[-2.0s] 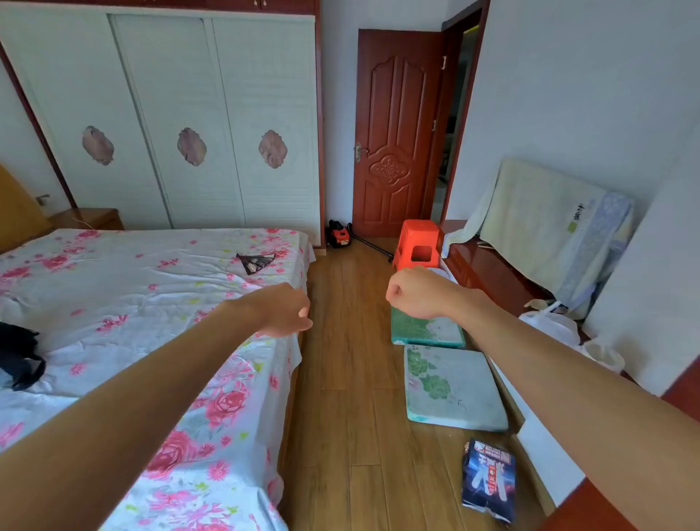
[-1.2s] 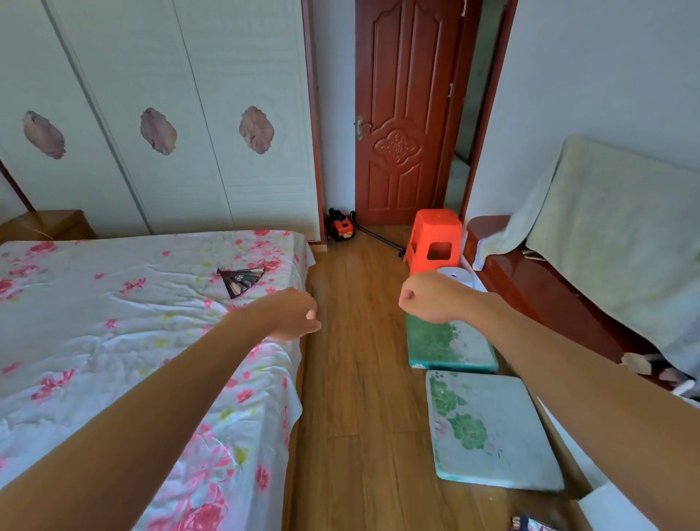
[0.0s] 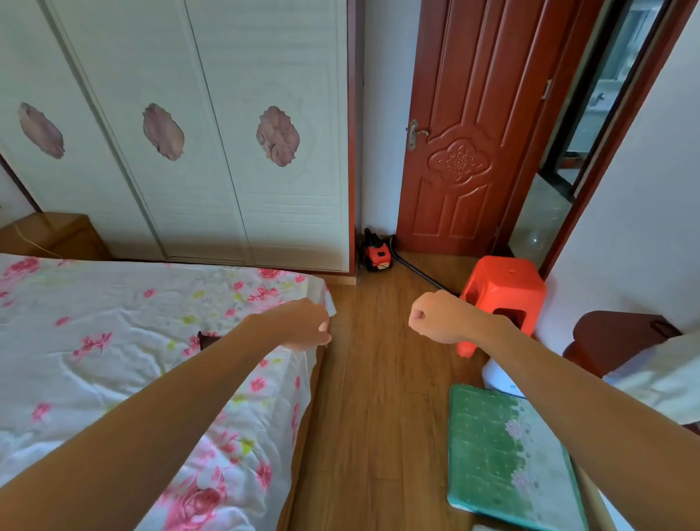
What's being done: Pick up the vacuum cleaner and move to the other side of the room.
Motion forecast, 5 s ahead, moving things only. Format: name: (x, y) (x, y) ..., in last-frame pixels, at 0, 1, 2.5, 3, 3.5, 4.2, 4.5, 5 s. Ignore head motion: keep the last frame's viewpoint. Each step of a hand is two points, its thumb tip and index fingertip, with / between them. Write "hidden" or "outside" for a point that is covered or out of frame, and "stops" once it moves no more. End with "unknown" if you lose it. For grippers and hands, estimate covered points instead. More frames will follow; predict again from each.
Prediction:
left hand: (331, 332)/(325, 328) (379, 184)/(375, 187) (376, 161)/(373, 166) (374, 176)/(373, 180) (369, 215)/(368, 219) (367, 248)/(360, 251) (366, 249)/(363, 252) (363, 244)/(365, 244)
right hand: (421, 317)/(430, 330) (423, 178)/(426, 187) (401, 161)/(402, 166) (400, 177)/(401, 181) (387, 213)/(388, 216) (379, 246)/(377, 248) (378, 251)/(377, 253) (379, 244)/(379, 247)

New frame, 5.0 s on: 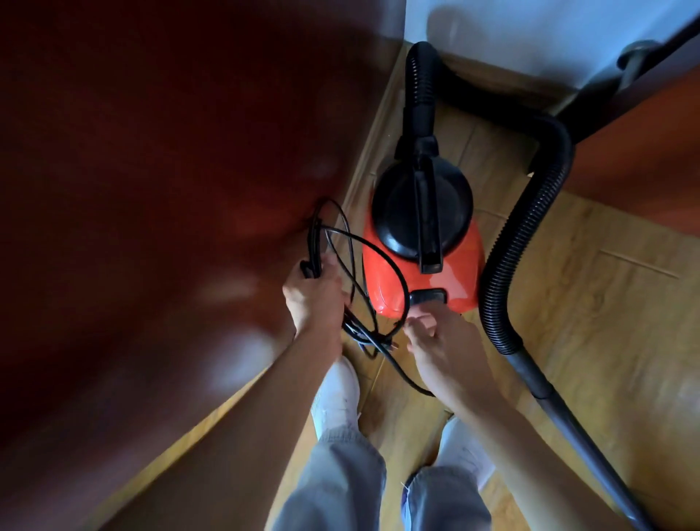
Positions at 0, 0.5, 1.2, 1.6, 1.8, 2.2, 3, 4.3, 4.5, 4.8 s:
red and black vacuum cleaner: (423, 233) (423, 233) (423, 233) (420, 234) (421, 240) (417, 239) (416, 300) outside outside outside
black power cord with plug: (345, 287) (373, 329) (396, 282) (406, 252) (405, 239) (398, 241) (398, 304) outside outside outside
black vacuum hose and wand: (521, 361) (521, 361) (521, 361) (521, 361) (521, 361) (512, 358) (555, 331) hidden hidden hidden
left hand: (331, 257)/(334, 269) (373, 309)/(372, 295) (455, 234)/(452, 283) (453, 230)/(452, 237) (436, 212)/(424, 215) (433, 238)/(418, 220) (451, 322)/(441, 304) unknown
right hand: (414, 318)/(405, 329) (417, 301)/(421, 297) (434, 278)/(411, 291) (450, 244)/(453, 292) (520, 294)/(501, 292) (512, 357)/(529, 330) (562, 353)/(578, 335) unknown

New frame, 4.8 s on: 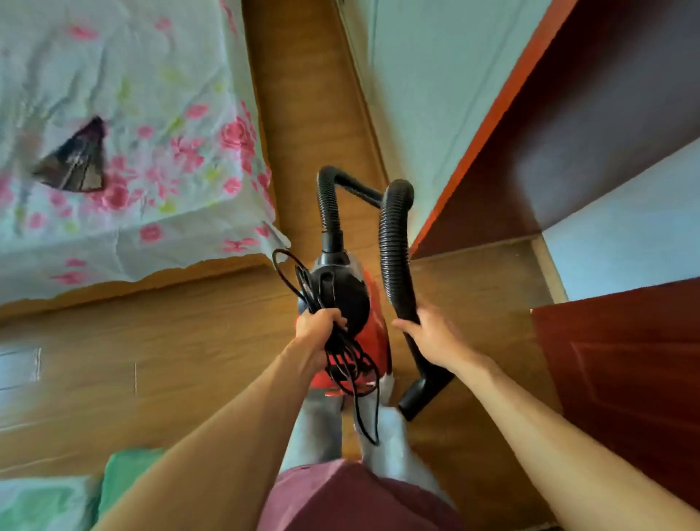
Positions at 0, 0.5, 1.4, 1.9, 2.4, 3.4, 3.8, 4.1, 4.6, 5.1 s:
red and black vacuum cleaner: (345, 321) (93, 371) outside outside outside outside outside outside outside outside
black power cord with plug: (337, 334) (89, 393) outside outside outside outside outside outside outside outside
black vacuum hose and wand: (408, 317) (74, 314) outside outside outside outside outside outside outside outside
left hand: (340, 325)/(339, 316) (84, 377)/(75, 373) outside outside outside outside outside outside outside outside
right hand: (393, 321)/(394, 300) (104, 317)/(92, 290) outside outside outside outside outside outside outside outside

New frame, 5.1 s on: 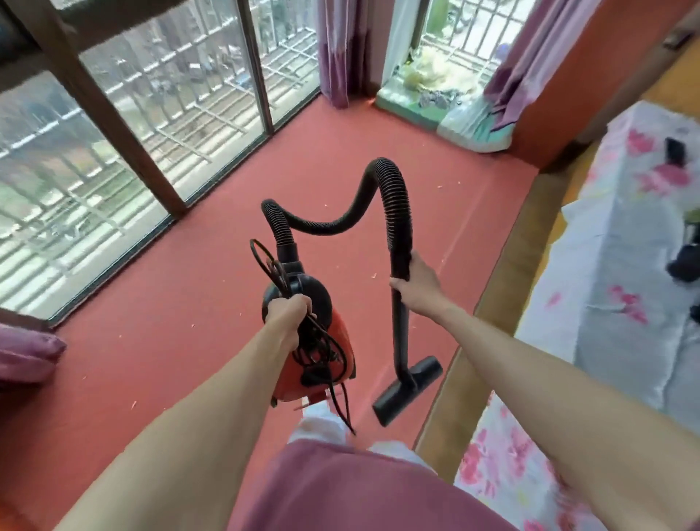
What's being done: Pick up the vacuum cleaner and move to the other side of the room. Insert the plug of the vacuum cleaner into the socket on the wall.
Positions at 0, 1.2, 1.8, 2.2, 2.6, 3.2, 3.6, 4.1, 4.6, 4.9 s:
red and black vacuum cleaner: (310, 334) (403, 142) (428, 124) (433, 135) (428, 167) (412, 177) stops
black power cord with plug: (307, 328) (422, 97) (450, 75) (455, 95) (446, 132) (426, 150) (423, 139) (428, 111) (469, 98) (472, 94)
black vacuum hose and wand: (400, 274) (468, 154) (495, 129) (485, 134) (461, 156) (446, 162) (423, 149) stops
left hand: (306, 311)/(300, 302) (422, 88)/(420, 83) (451, 63)/(444, 73) (454, 90)/(450, 93) (445, 127)/(441, 133) (426, 148)/(423, 150) (424, 135)/(421, 137) (437, 107)/(437, 107) (466, 90)/(470, 91) (464, 79)/(471, 70)
right hand: (393, 281)/(399, 258) (477, 88)/(481, 82) (501, 57)/(502, 54) (498, 72)/(495, 69) (468, 106)/(464, 106) (441, 129)/(442, 129) (439, 136)/(437, 140) (445, 111)/(438, 113) (460, 97)/(462, 104) (482, 105)/(479, 107)

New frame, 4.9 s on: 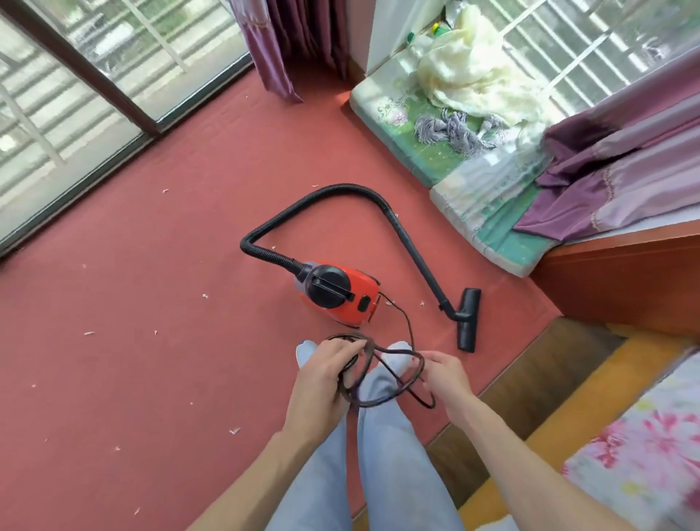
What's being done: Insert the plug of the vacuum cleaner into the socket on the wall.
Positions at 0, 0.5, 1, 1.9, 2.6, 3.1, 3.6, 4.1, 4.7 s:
black power cord with plug: (374, 370) (375, 313) (450, 353) hidden hidden hidden hidden hidden outside
left hand: (345, 365)/(371, 347) (361, 265)/(366, 282) (463, 357)/(452, 365) outside outside unknown
right hand: (409, 366)/(407, 359) (435, 339)/(411, 346) (559, 347)/(552, 360) unknown

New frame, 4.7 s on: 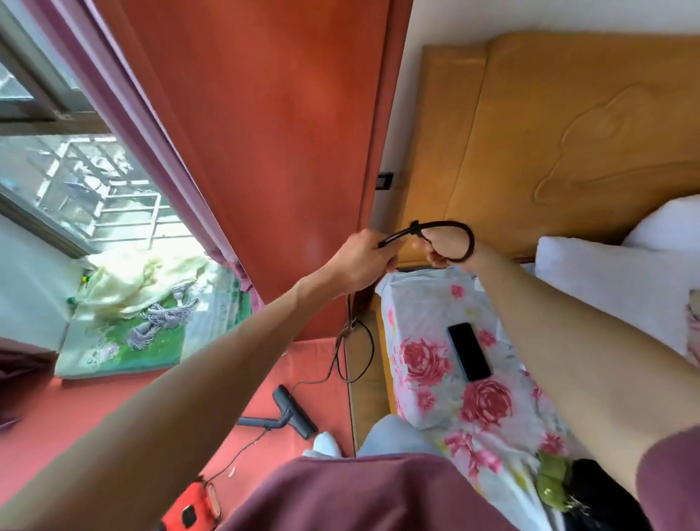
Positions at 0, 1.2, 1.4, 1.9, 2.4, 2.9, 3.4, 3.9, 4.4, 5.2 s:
black power cord with plug: (413, 230) (389, 163) (387, 163) (374, 171) (375, 168) (373, 168) (376, 166) (379, 164) (382, 181) (382, 181)
left hand: (402, 232)/(388, 269) (396, 218)/(404, 226) (385, 220)/(395, 221) (366, 222)/(373, 220) (375, 224)/(384, 220) (371, 220)/(379, 222) unknown
right hand: (421, 233)/(418, 241) (376, 184)/(369, 196) (377, 180)/(369, 190) (368, 193)/(363, 197) stops

